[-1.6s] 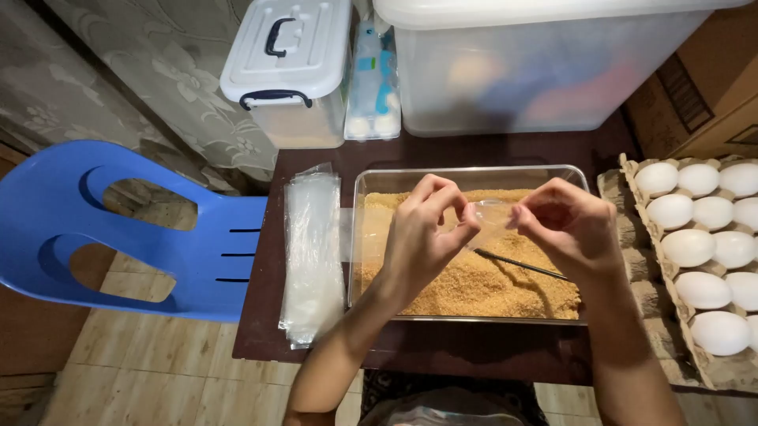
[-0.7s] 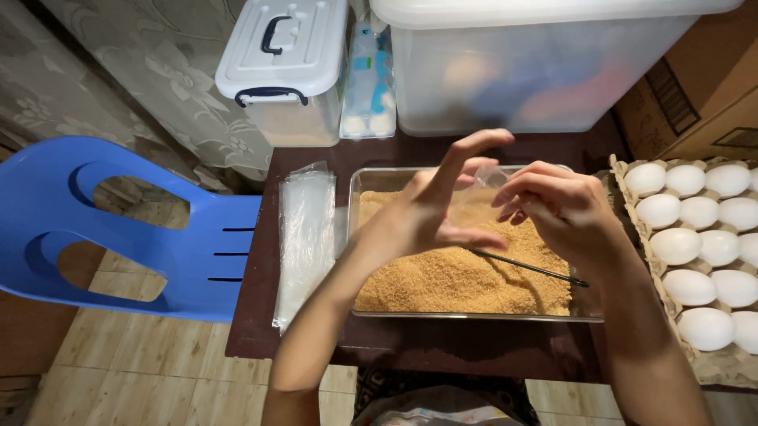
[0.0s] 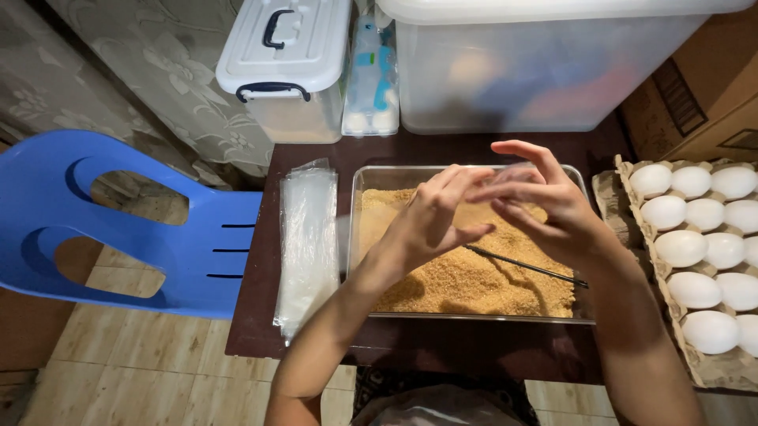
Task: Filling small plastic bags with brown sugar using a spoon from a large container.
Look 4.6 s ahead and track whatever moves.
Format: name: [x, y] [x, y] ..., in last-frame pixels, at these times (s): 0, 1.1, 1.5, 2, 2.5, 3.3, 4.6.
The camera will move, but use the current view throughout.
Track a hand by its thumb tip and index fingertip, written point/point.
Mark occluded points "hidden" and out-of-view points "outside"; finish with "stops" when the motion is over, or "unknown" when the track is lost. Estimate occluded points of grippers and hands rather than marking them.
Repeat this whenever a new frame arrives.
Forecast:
small clear plastic bag: [480, 195] [469, 194] [461, 195] [461, 192] [459, 191] [461, 193] [453, 208]
long black spoon: [523, 265] [523, 265] [508, 251] [531, 202] [534, 211] [625, 172] [621, 172]
left hand: [498, 225]/[490, 170] [473, 225]/[470, 183] [466, 229]/[460, 183] [460, 221]/[460, 179] [466, 220]/[459, 179] [466, 226]/[460, 178] [474, 234]/[472, 192]
right hand: [497, 211]/[478, 196] [530, 236]/[529, 214] [558, 261]/[543, 255] [571, 178]/[589, 179] [578, 188]/[577, 182] [741, 175]/[710, 177] [742, 145]/[702, 156]

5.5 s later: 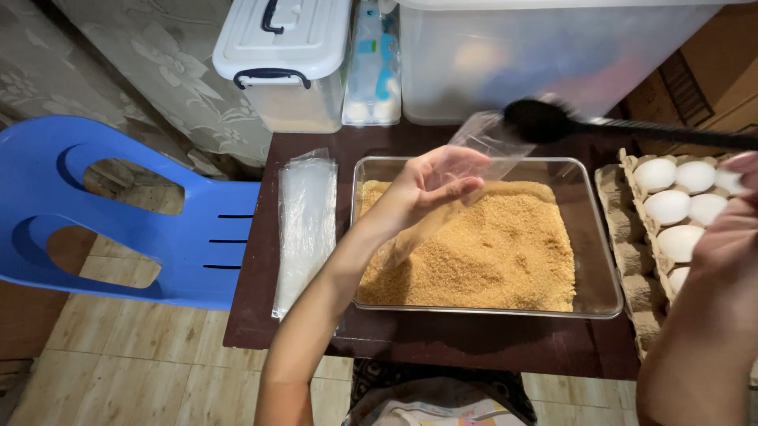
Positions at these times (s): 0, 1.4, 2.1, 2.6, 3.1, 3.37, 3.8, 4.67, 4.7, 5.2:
long black spoon: [651, 131] [581, 180] [648, 124] [635, 121] [639, 112] [641, 118] [631, 124] [601, 148] [600, 151] [590, 160]
left hand: [482, 188]/[489, 160] [471, 187]/[478, 159] [479, 197]/[483, 162] [480, 208]/[486, 166] [479, 207]/[487, 174] [479, 206]/[487, 173] [481, 209]/[488, 174] [482, 209]/[484, 171] [480, 208]/[483, 169] [478, 199]/[482, 168]
right hand: [746, 151]/[709, 153] [659, 151]/[659, 155] [740, 136]/[753, 132] outside/[747, 116] [744, 113]/[750, 124] [755, 114]/[757, 118] [756, 102]/[743, 98] [731, 131]/[669, 134] [729, 137]/[664, 138] [729, 208]/[672, 197]

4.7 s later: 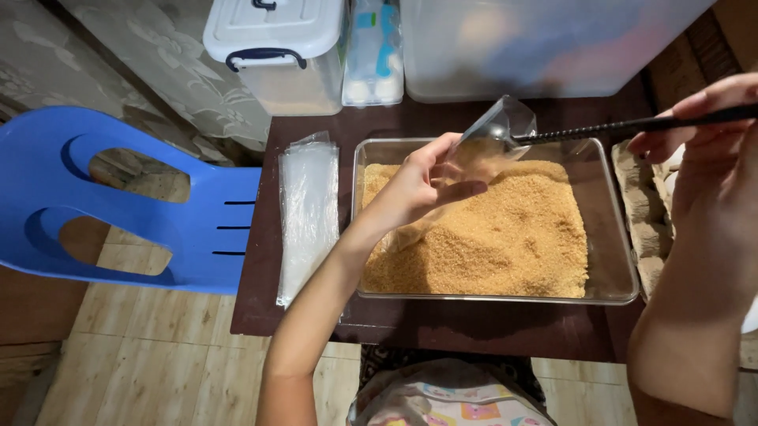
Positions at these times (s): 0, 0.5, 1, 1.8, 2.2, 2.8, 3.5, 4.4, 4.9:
small clear plastic bag: [459, 172] [452, 164] [435, 123] [418, 151] [443, 142] [460, 157] [461, 163] [457, 168] [438, 130]
long black spoon: [616, 128] [605, 138] [651, 113] [527, 159] [591, 140] [667, 87] [645, 92] [645, 102] [542, 165]
left hand: [484, 193]/[487, 150] [481, 183]/[486, 149] [408, 84]/[460, 94] [432, 138]/[450, 129] [459, 147]/[458, 106] [475, 169]/[472, 134] [478, 179]/[483, 140] [473, 158]/[477, 137] [438, 118]/[443, 107]
right hand: outside/[689, 112] outside/[696, 177] outside/[740, 145] [572, 124]/[569, 130] [681, 112]/[676, 116] outside/[754, 89] [735, 83]/[735, 70] outside/[736, 143] [584, 142]/[589, 142]

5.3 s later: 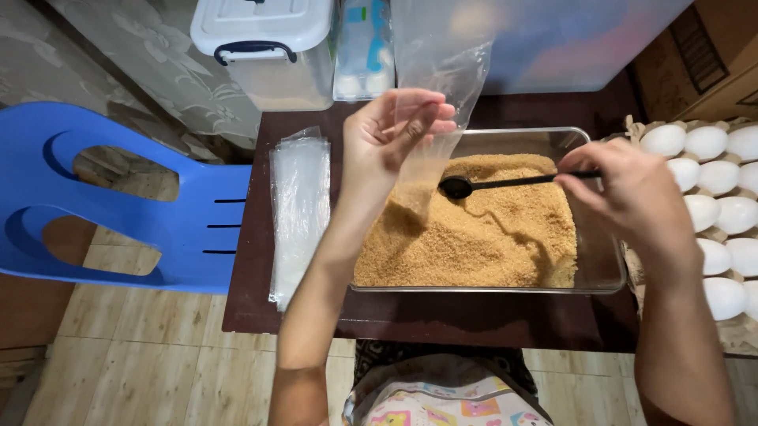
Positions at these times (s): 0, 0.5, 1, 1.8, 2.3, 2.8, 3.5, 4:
small clear plastic bag: [434, 128] [426, 134] [429, 91] [453, 106] [473, 196] [472, 245] [456, 212] [453, 215]
long black spoon: [521, 181] [514, 177] [509, 139] [521, 136] [551, 146] [554, 157] [553, 154] [556, 140]
clear rectangular container of brown sugar: [478, 211] [476, 211] [477, 173] stops
left hand: [439, 114]/[441, 104] [428, 117]/[429, 102] [433, 53]/[440, 43] [464, 49]/[470, 29] [493, 139]/[500, 115] [478, 231]/[487, 220] [461, 205]/[473, 196] [467, 216]/[461, 190]
right hand: [556, 183]/[560, 172] [553, 174]/[549, 166] [549, 132]/[550, 127] [554, 134]/[559, 128] [595, 120]/[597, 127] [600, 132]/[596, 140] [612, 124]/[594, 137] [617, 109]/[608, 123]

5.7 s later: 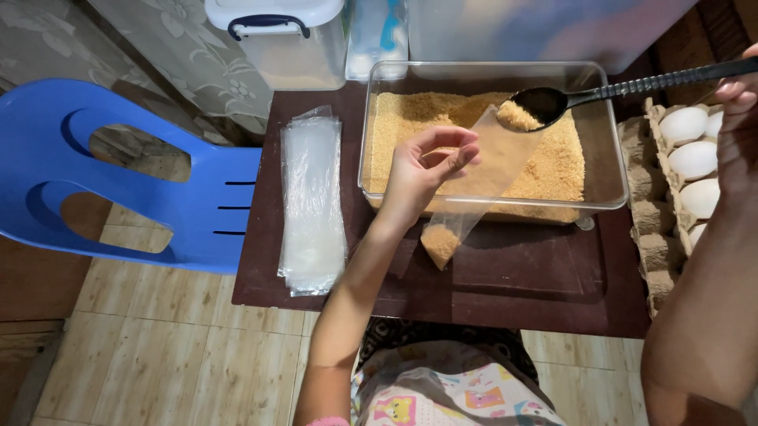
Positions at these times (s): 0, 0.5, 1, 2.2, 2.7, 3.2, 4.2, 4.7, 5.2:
long black spoon: [634, 86] [631, 93] [628, 99] [597, 154] [617, 135] [655, 79] [590, 102] [639, 70] [621, 90]
left hand: [475, 152]/[475, 142] [476, 151]/[480, 139] [484, 147]/[496, 134] [473, 150]/[473, 114] [459, 133]/[483, 116] [479, 145]/[467, 138] [454, 128]/[458, 117] [461, 131]/[466, 121] [464, 134]/[469, 121]

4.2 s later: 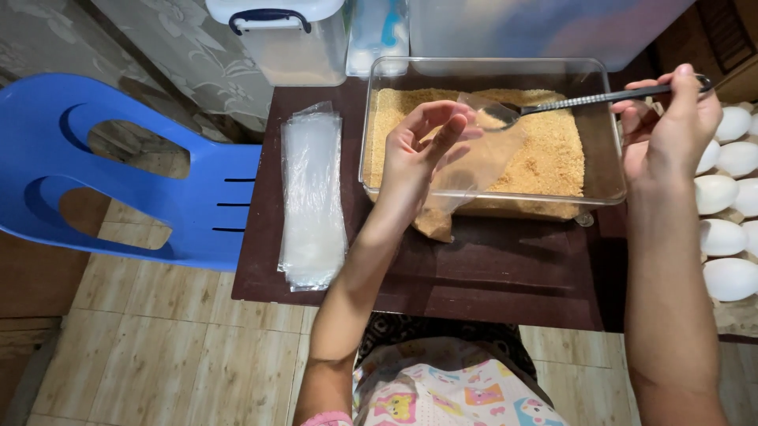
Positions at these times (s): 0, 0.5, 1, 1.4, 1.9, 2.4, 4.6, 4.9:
long black spoon: [592, 99] [641, 69] [623, 88] [618, 97] [618, 131] [626, 102] [627, 92] [615, 112]
left hand: [459, 123]/[463, 112] [466, 126]/[470, 116] [470, 128]/[474, 117] [464, 124]/[470, 111] [471, 127]/[479, 109] [475, 140]/[476, 116] [487, 133]/[483, 114] [477, 137]/[483, 113]
right hand: [686, 66]/[671, 82] outside [752, 78]/[734, 92] outside/[731, 60] outside/[708, 115] [751, 140]/[739, 117] [743, 98]/[738, 97] outside/[729, 89]

